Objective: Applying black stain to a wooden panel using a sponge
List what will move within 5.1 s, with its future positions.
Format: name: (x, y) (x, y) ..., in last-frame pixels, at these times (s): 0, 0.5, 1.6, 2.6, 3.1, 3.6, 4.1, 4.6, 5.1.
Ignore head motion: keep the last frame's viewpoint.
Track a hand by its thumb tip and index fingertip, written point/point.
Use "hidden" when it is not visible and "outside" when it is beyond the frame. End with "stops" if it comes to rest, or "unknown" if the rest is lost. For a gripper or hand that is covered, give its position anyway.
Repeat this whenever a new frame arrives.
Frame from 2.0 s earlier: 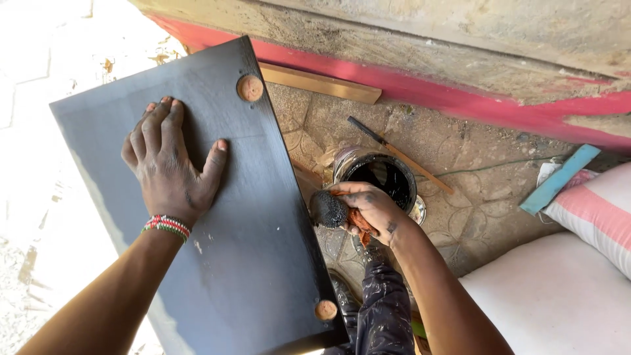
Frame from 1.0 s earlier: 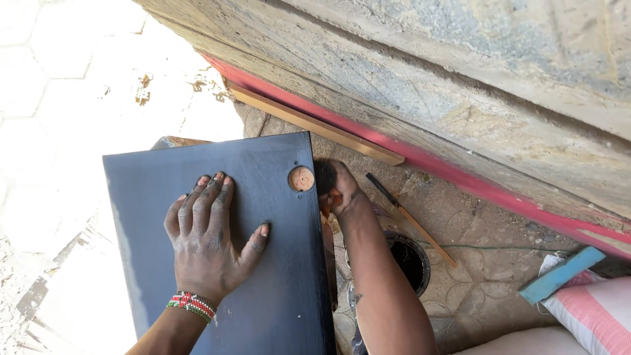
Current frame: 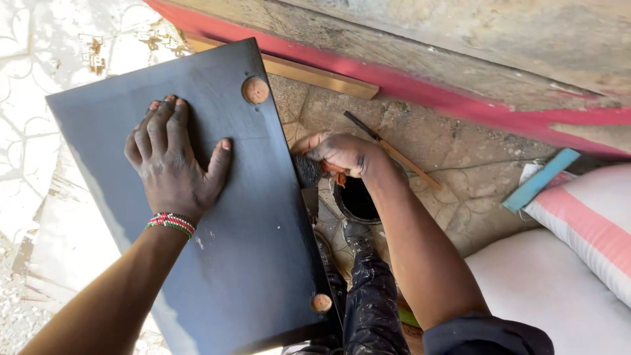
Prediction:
dark stained wooden panel: (202, 212) (202, 212) (211, 224) (200, 228) (150, 243) (190, 241) stops
black-stained sponge pad with orange cloth: (311, 172) (327, 222) (380, 274) (418, 236) (390, 232) (366, 179) (366, 189) (369, 203) (368, 176)
left hand: (228, 143)/(183, 104) (224, 139)/(183, 102) (214, 137)/(171, 105) (117, 68)/(134, 127) (243, 145)/(214, 158) (360, 283)/(366, 281) (346, 266)/(353, 257) (351, 230)/(349, 217) (349, 239)/(349, 225)
right hand: (307, 160)/(291, 156) (333, 213)/(309, 209) (384, 269)/(368, 267) (433, 240)/(421, 214) (399, 230)/(399, 218) (371, 184)/(368, 179) (373, 177)/(365, 181) (370, 194)/(366, 193) (369, 180)/(369, 172)

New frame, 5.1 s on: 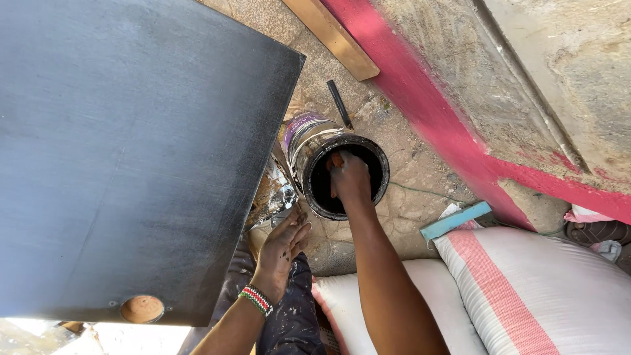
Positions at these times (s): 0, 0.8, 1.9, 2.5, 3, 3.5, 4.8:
black-stained sponge pad with orange cloth: (334, 163) (325, 208) (340, 201) (333, 199) (330, 204) (350, 268) (265, 307)
left hand: (294, 228)/(295, 209) (290, 217)/(303, 202) (282, 219)/(298, 204) (286, 218)/(299, 202) (285, 212)/(294, 197) (305, 316)/(320, 305) (231, 340)/(214, 326)
right hand: (335, 168)/(336, 159) (327, 205)/(322, 199) (343, 199)/(344, 189) (328, 213)/(334, 196) (333, 211)/(333, 198) (364, 256)/(355, 272) (281, 303)/(272, 277)

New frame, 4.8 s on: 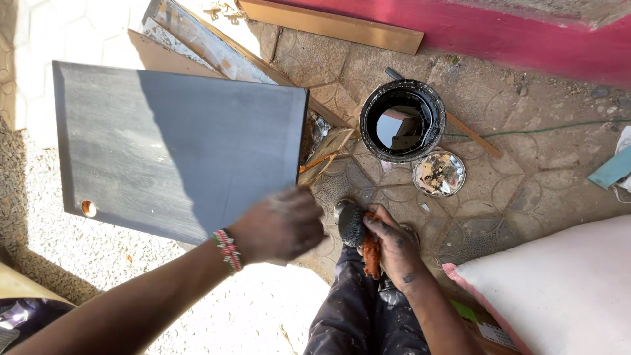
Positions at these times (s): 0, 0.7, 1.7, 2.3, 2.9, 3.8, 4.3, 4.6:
black-stained sponge pad with orange cloth: (356, 230) (304, 275) (308, 220) (332, 70) (311, 206) (298, 172) (301, 209) (274, 252)
left hand: (319, 232)/(307, 225) (245, 130)/(210, 98) (249, 134)/(211, 100) (257, 136)/(213, 99) stops
right hand: (366, 223)/(357, 207) (310, 280)/(310, 272) (322, 227)/(316, 228) (341, 81)/(342, 64) (313, 198)/(316, 206) (299, 174)/(295, 145) (300, 231)/(298, 209) (281, 259)/(274, 257)

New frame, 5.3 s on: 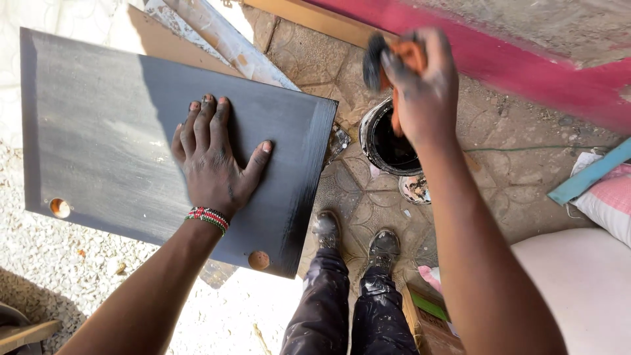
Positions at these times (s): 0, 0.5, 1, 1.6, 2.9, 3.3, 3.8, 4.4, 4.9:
dark stained wooden panel: (173, 156) (173, 156) (182, 158) (178, 161) (181, 159) (200, 167) (202, 160) (198, 153) (214, 127)
black-stained sponge pad with orange cloth: (383, 65) (367, 190) (354, 123) (349, 117) (365, 256) (312, 142) (253, 66) (333, 103) (333, 187)
left hand: (269, 144)/(223, 101) (314, 77)/(287, 105) (297, 45)/(265, 104) (306, 60)/(267, 114) (307, 64)/(287, 98) (198, 47)/(194, 44) (201, 51)/(178, 38) (228, 18)/(216, 24) (328, 132)/(323, 130)
right hand: (382, 60)/(396, 50) (375, 187)/(377, 172) (367, 128)/(365, 104) (361, 127)/(354, 100) (376, 244)/(373, 222) (288, 159)/(308, 111) (260, 89)/(269, 67) (319, 116)/(341, 103) (313, 188)/(330, 181)

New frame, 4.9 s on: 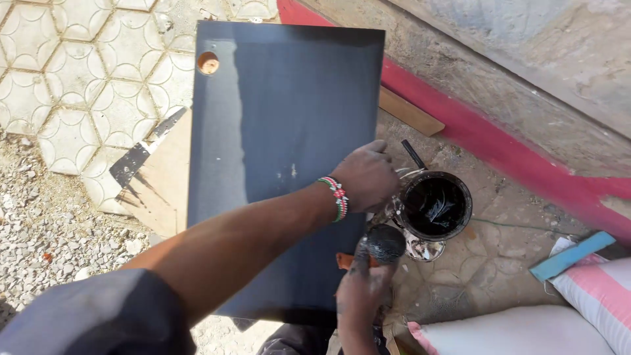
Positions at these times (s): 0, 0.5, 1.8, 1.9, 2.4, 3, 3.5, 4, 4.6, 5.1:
dark stained wooden panel: (281, 173) (267, 157) (319, 181) stops
black-stained sponge pad with orange cloth: (382, 246) (443, 246) (424, 204) (427, 209) (419, 218) (422, 197) (426, 208) (422, 224) (426, 220) (448, 230)
left hand: (384, 195)/(379, 192) (386, 227)/(369, 226) (415, 250)/(407, 236) (415, 244)/(405, 229) (393, 229)/(395, 220) (388, 234)/(392, 226) (390, 238)/(399, 230) (391, 241)/(403, 231) stops
right hand: (364, 244)/(377, 239) (438, 266)/(455, 241) (434, 202)/(426, 202) (438, 203)/(429, 199) (426, 213)/(420, 212) (426, 198)/(425, 188) (428, 197)/(426, 202) (424, 223)/(420, 219) (428, 222)/(426, 214) (446, 221)/(444, 222)

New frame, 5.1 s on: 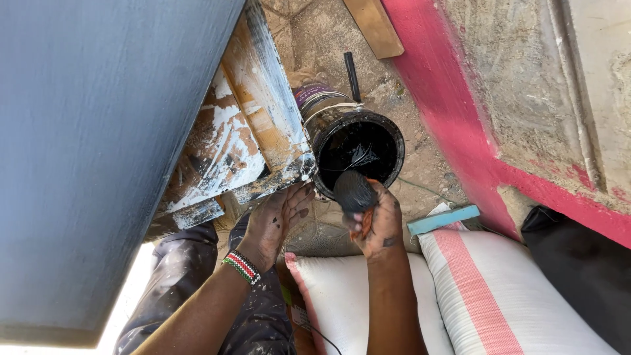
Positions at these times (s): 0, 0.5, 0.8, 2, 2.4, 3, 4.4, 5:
black-stained sponge pad with orange cloth: (356, 196) (331, 199) (337, 172) (341, 180) (336, 219) (205, 277) (127, 336) (201, 143)
left hand: (283, 189)/(301, 181) (280, 186)/(301, 178) (282, 179)/(304, 173) (279, 185)/(301, 176) (276, 221)/(282, 210) (28, 126)/outside outside outside
right hand: (359, 184)/(355, 185) (343, 195)/(340, 185) (332, 177)/(340, 166) (353, 184)/(351, 175) (350, 216)/(343, 205) (215, 299)/(233, 250) (136, 349)/(138, 306) (244, 130)/(220, 120)

